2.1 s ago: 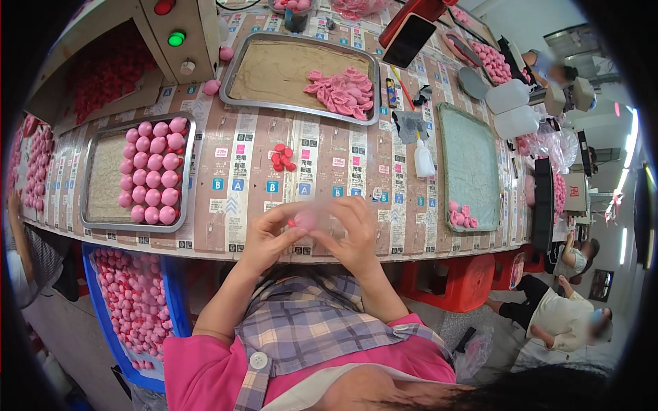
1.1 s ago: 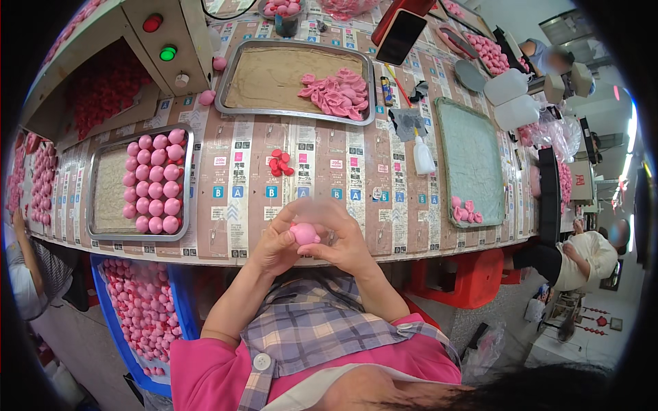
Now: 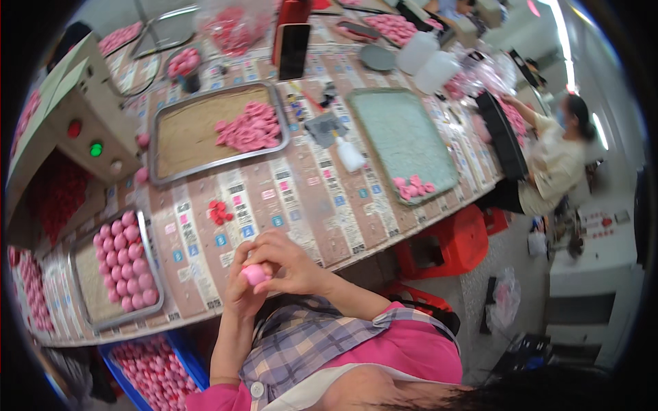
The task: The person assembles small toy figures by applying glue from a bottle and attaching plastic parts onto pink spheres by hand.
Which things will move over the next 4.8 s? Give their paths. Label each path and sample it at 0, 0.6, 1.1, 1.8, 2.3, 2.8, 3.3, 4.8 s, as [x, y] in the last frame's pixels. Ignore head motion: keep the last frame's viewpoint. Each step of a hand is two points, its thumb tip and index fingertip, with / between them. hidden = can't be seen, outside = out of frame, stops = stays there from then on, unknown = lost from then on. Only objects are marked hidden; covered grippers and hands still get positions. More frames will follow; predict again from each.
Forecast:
pink round toy figure with red base: [255, 274] [257, 277] [260, 275] [265, 278] [265, 274] [264, 273] [263, 262] [269, 262]
left hand: [243, 278]/[255, 241] [241, 278]/[254, 235] [246, 278]/[256, 236] [250, 277]/[259, 236] [249, 273]/[265, 237] [244, 272]/[265, 233] [275, 267]/[253, 231] [272, 267]/[264, 249]
right hand: [258, 291]/[254, 263] [260, 297]/[253, 269] [262, 297]/[254, 270] [266, 295]/[256, 268] [266, 291]/[257, 265] [265, 290]/[256, 264] [274, 270]/[265, 251] [273, 260]/[269, 242]

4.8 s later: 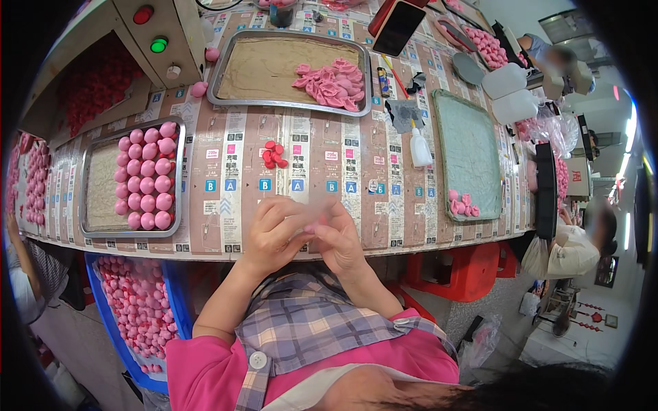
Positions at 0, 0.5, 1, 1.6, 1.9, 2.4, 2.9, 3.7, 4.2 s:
pink round toy figure with red base: [311, 226] [312, 226] [312, 224] [312, 219] [312, 223] [312, 221] [306, 215] [121, 225] [122, 219]
left hand: [311, 232]/[314, 211] [312, 232]/[313, 211] [312, 234]/[313, 211] [311, 232]/[308, 207] [310, 234]/[308, 211] [313, 232]/[306, 208] [307, 227]/[301, 203] [128, 227]/[119, 216] [138, 186]/[130, 170]
right hand: [318, 226]/[319, 206] [317, 226]/[319, 207] [316, 227]/[318, 208] [317, 226]/[320, 207] [315, 229]/[317, 210] [319, 222]/[316, 207] [320, 215]/[303, 205] unknown

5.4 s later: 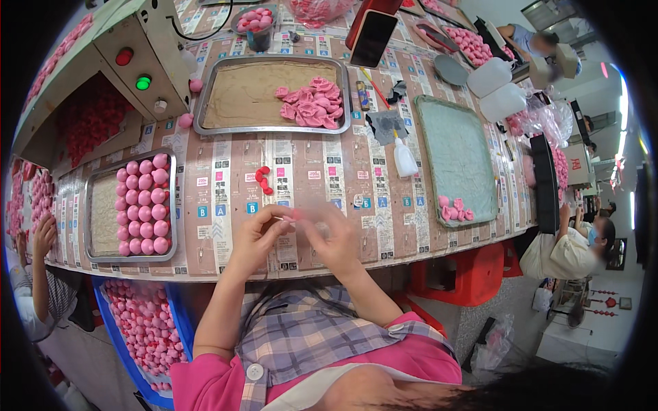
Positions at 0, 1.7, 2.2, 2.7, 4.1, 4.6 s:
pink hollow toy half shell: [290, 217] [292, 229] [301, 233] [283, 223] [296, 236] [296, 234]
small red plastic base piece: hidden hidden hidden [283, 235] [295, 246] [294, 245]
white glue bottle: [404, 158] [404, 158] [404, 158] [405, 157] [340, 249] [340, 251]
left hand: [288, 225]/[295, 216] [289, 231]/[290, 223] [301, 244]/[298, 215] [289, 240]/[284, 207] [301, 253]/[299, 221] [300, 252]/[298, 220]
right hand: [307, 221]/[307, 208] [303, 233]/[301, 217] [308, 229]/[307, 217] [405, 156]/[418, 154] [311, 262]/[342, 231] [310, 263]/[339, 232]

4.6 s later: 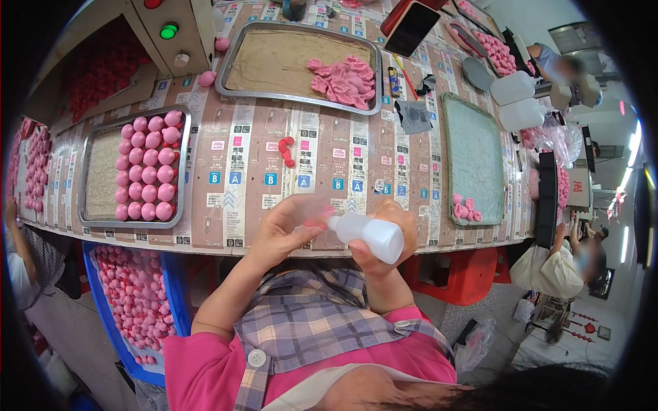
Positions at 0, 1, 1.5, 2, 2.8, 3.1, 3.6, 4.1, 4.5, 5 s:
pink hollow toy half shell: [318, 212] [317, 211] [313, 209] [313, 209] [301, 203] [292, 198] [304, 198] [309, 198] [310, 200] [317, 213]
small red plastic base piece: [315, 223] [315, 223] [312, 222] [311, 221] [302, 214] [294, 210] [306, 210] [308, 211] [305, 211] [311, 222]
white glue bottle: [368, 234] [377, 226] [389, 226] [385, 228] [435, 142] [421, 141] [430, 145] stops
pink domed toy half: hidden hidden hidden hidden hidden hidden hidden [363, 182] [366, 182] [327, 214]
left hand: [320, 231]/[322, 197] [321, 230]/[319, 198] [318, 232]/[313, 196] [319, 232]/[313, 196] [306, 222]/[300, 190] [295, 217]/[288, 184] [308, 217]/[301, 184] [310, 219]/[308, 185] [310, 218]/[310, 187] [317, 228]/[320, 201]
right hand: [340, 244]/[374, 215] [348, 229]/[383, 207] [368, 231]/[397, 211] [361, 231]/[391, 213] [431, 139]/[436, 142] [425, 141]/[432, 139] [463, 195]/[465, 193] [361, 185]/[367, 169] [363, 192]/[371, 173] [330, 230]/[329, 202]

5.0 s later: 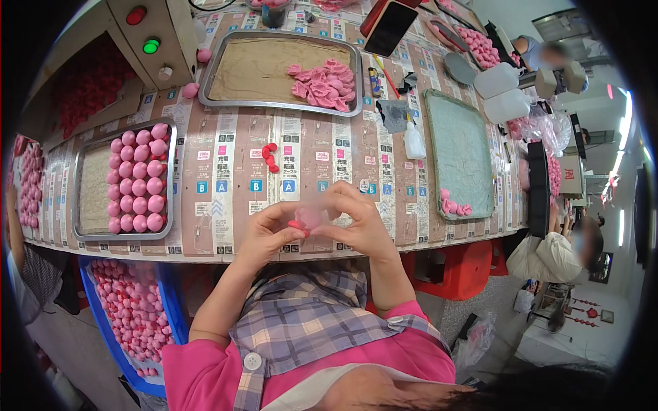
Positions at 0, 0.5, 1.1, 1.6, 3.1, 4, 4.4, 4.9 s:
pink hollow toy half shell: [302, 217] [302, 222] [298, 226] [290, 226] [292, 216] [299, 229] [304, 228] [307, 232]
pink domed toy half: [311, 217] [309, 217] [305, 223] [297, 226] [299, 215] [303, 230] [309, 228] [313, 229]
left hand: [303, 231]/[305, 204] [307, 234]/[302, 208] [295, 232]/[299, 209] [283, 230]/[296, 194] [284, 216]/[298, 192] [305, 230]/[304, 205] [301, 237]/[305, 217] [303, 238]/[303, 216]
right hand: [315, 232]/[313, 205] [315, 232]/[313, 205] [298, 241]/[300, 207] [290, 242]/[291, 211] [296, 230]/[301, 202] [305, 237]/[305, 221] [306, 236]/[317, 212] [310, 235]/[307, 211]

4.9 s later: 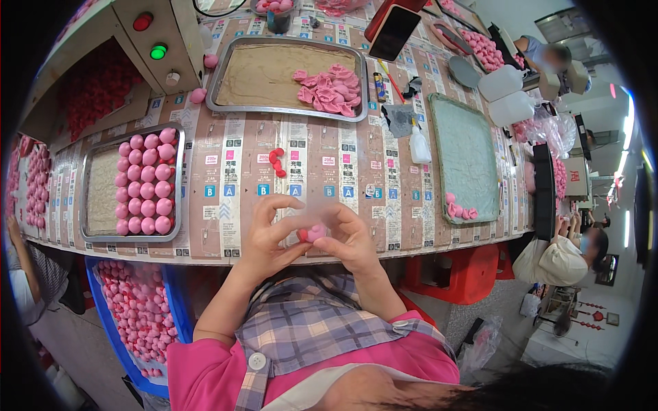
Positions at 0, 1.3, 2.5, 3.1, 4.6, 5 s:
small red plastic base piece: [303, 235] [318, 220] [321, 226] [323, 230] [311, 237] [306, 240]
pink domed toy half: [320, 232] [305, 230] [307, 235] [306, 235] [307, 222] [307, 223]
left hand: [309, 241]/[310, 220] [311, 238]/[309, 208] [312, 240]/[312, 220] [314, 244]/[312, 223] [293, 222]/[311, 211] [302, 224]/[308, 205]

